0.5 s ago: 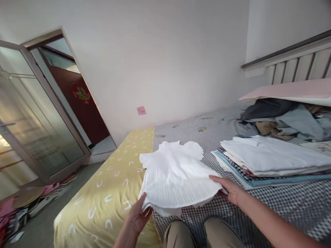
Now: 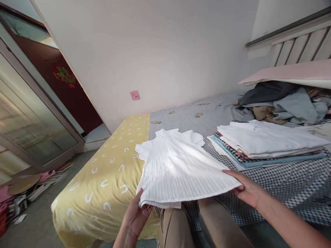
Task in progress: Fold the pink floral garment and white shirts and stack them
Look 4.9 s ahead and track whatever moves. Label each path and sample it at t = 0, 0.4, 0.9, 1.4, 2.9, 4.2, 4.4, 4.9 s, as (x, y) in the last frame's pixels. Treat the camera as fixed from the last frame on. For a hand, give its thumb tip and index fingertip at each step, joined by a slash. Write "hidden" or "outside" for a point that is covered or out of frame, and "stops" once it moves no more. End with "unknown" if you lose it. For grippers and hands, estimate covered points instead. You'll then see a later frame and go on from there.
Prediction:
white short-sleeved shirt: (177, 165) (181, 181) (180, 171) (179, 171) (179, 172) (176, 171) (176, 173) (177, 174)
right hand: (221, 172)/(228, 172) (251, 201)/(246, 185) (188, 159)/(183, 152) (189, 157)/(189, 151) unknown

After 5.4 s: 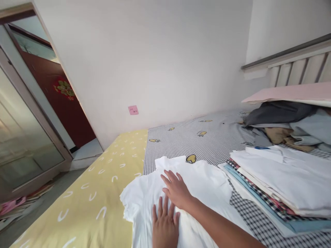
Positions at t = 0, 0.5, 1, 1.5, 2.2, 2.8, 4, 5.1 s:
white short-sleeved shirt: (184, 212) (183, 209) (183, 197) (183, 198) (181, 202) (180, 204) (179, 202) (181, 206)
left hand: (177, 213)/(175, 199) (173, 215)/(172, 199) (168, 162)/(166, 155) (172, 183)/(174, 186) (161, 176)/(161, 175) (153, 175)/(154, 171) (157, 175)/(152, 168) (157, 180)/(162, 173)
right hand: (167, 189)/(163, 177) (171, 175)/(172, 167) (173, 174)/(172, 168) unknown

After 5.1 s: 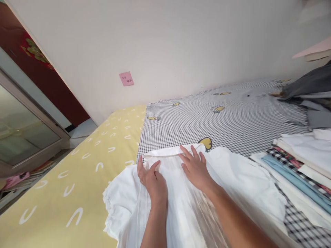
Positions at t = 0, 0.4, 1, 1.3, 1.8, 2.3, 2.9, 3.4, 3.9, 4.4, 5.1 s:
white short-sleeved shirt: (186, 210) (186, 211) (188, 210) (187, 211) (186, 210) (183, 202) (187, 218) outside outside outside outside
left hand: (153, 172)/(160, 163) (149, 172)/(145, 162) (156, 166)/(160, 163) (154, 169)/(156, 163) (164, 164)/(160, 154) (167, 165)/(160, 156) (163, 164)/(160, 156) outside/(166, 231) outside outside outside
right hand: (185, 164)/(177, 158) (186, 159)/(180, 159) (189, 158)/(188, 150) (189, 158)/(196, 150) (188, 154)/(186, 141) (180, 165)/(180, 153) (222, 217)/(212, 192) (223, 216)/(213, 193) outside unknown

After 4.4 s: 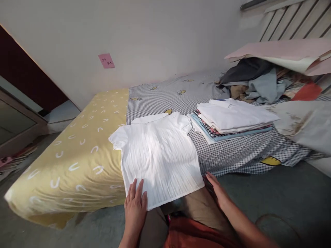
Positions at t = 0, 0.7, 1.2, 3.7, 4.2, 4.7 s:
white short-sleeved shirt: (158, 156) (156, 153) (158, 154) (156, 155) (150, 158) (152, 161)

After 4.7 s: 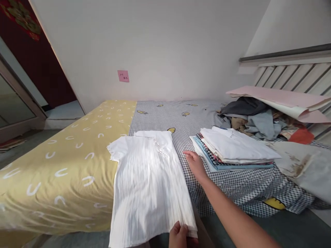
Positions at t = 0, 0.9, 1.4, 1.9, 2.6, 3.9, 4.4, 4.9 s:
white short-sleeved shirt: (149, 180) (151, 179) (150, 173) (150, 168) (154, 168) (160, 179) (159, 179) (156, 174)
right hand: (187, 155)/(182, 153) (165, 159)/(164, 153) stops

